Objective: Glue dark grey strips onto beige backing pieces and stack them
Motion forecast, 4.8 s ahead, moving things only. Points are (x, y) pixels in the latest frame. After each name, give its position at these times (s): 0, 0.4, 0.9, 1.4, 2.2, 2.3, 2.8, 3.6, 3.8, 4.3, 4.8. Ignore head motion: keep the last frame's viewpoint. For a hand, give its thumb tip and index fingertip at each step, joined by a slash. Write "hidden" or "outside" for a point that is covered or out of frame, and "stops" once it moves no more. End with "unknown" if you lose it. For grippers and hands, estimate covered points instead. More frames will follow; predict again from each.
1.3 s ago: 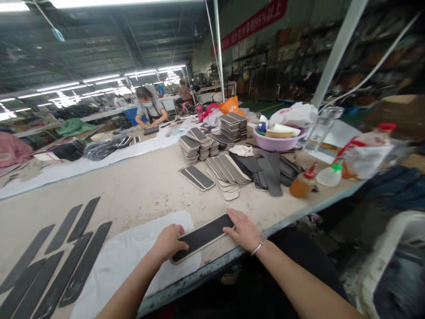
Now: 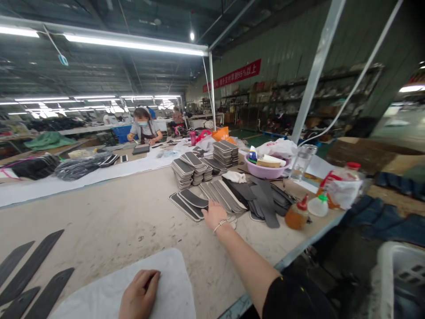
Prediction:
beige backing piece: hidden (229, 198) (219, 233) (205, 280) (190, 287) stops
dark grey strip: (50, 295) (50, 295) (50, 295) outside outside outside (171, 303) (177, 296) (183, 287) (187, 291) (187, 290)
left hand: (160, 275)/(161, 276) (156, 275)/(159, 280) (140, 296)/(144, 293) outside outside outside outside (135, 317)/outside (139, 309)/(136, 315) (153, 306)/(145, 318) (151, 310)/(142, 315)
right hand: (207, 207)/(211, 200) (247, 210)/(239, 201) unknown

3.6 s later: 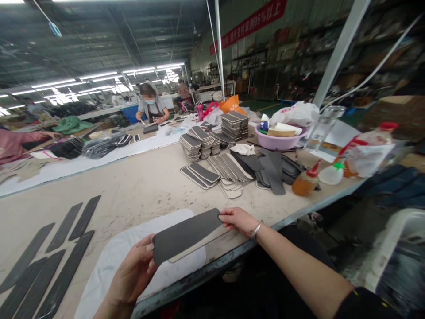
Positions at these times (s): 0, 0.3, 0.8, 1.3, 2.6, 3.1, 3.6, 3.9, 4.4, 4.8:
dark grey strip: (187, 236) (193, 232) (199, 237) stops
left hand: (156, 245)/(158, 247) (160, 243)/(159, 247) (172, 245)/(168, 252) (171, 247)/(165, 250) (169, 246)/(168, 246) (168, 248)/(167, 245) (168, 248)/(164, 246) (168, 262)/(174, 254) stops
right hand: (218, 217)/(218, 218) (225, 215)/(225, 216) (226, 222)/(227, 219) stops

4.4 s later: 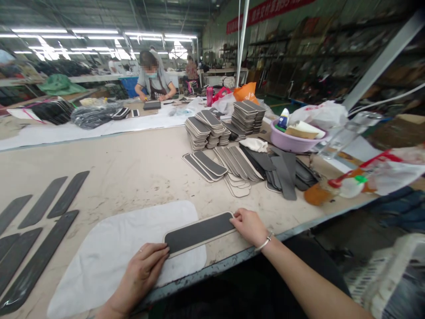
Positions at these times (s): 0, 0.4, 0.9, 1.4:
right hand: (232, 219)/(233, 219) (232, 219)/(233, 219) (209, 235)/(210, 214) (217, 241)/(214, 216)

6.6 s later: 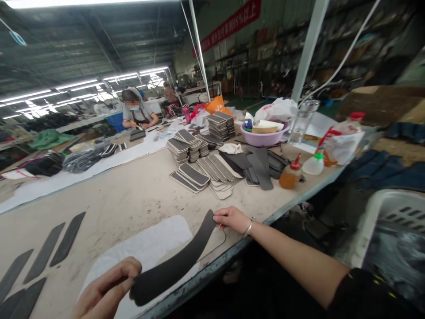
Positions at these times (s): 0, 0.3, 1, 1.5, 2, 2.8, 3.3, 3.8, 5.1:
dark grey strip: (178, 264) (186, 250) (190, 253) (191, 252) (190, 250) (191, 250) (191, 250) (189, 251) (188, 253)
left hand: (134, 275)/(133, 280) (148, 261)/(148, 270) (153, 265)/(157, 270) (157, 269)/(156, 271) (156, 267)/(157, 264) (152, 276)/(155, 269) (153, 289)/(160, 278) (152, 288)/(160, 278) (177, 283)/(178, 256)
right hand: (212, 219)/(211, 222) (217, 229)/(216, 223) (218, 233)/(221, 231) (218, 233)/(221, 232) (218, 233)/(221, 232) (219, 234)/(221, 233) (218, 234)/(220, 232) (218, 235)/(219, 234) (210, 259)/(205, 231)

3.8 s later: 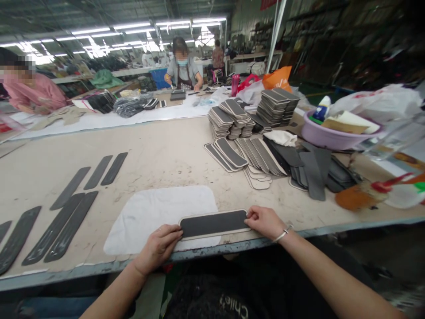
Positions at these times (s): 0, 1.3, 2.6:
beige backing piece: (214, 224) (214, 224) (214, 184)
dark grey strip: (214, 223) (215, 225) (214, 184)
left hand: (177, 238)/(185, 234) (203, 247)/(208, 224) unknown
right hand: (247, 221)/(248, 221) (233, 239)/(234, 212) (238, 172)/(237, 166)

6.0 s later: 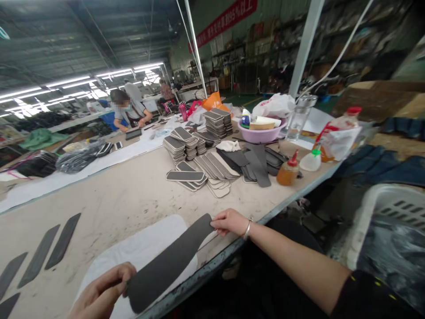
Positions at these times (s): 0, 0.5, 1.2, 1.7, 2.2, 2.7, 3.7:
dark grey strip: (171, 262) (185, 248) stops
left hand: (127, 277)/(122, 292) (153, 260)/(152, 269) (156, 262)/(155, 265) (153, 265)/(154, 265) (155, 262)/(155, 265) (156, 265)/(156, 268) (151, 288)/(158, 274)

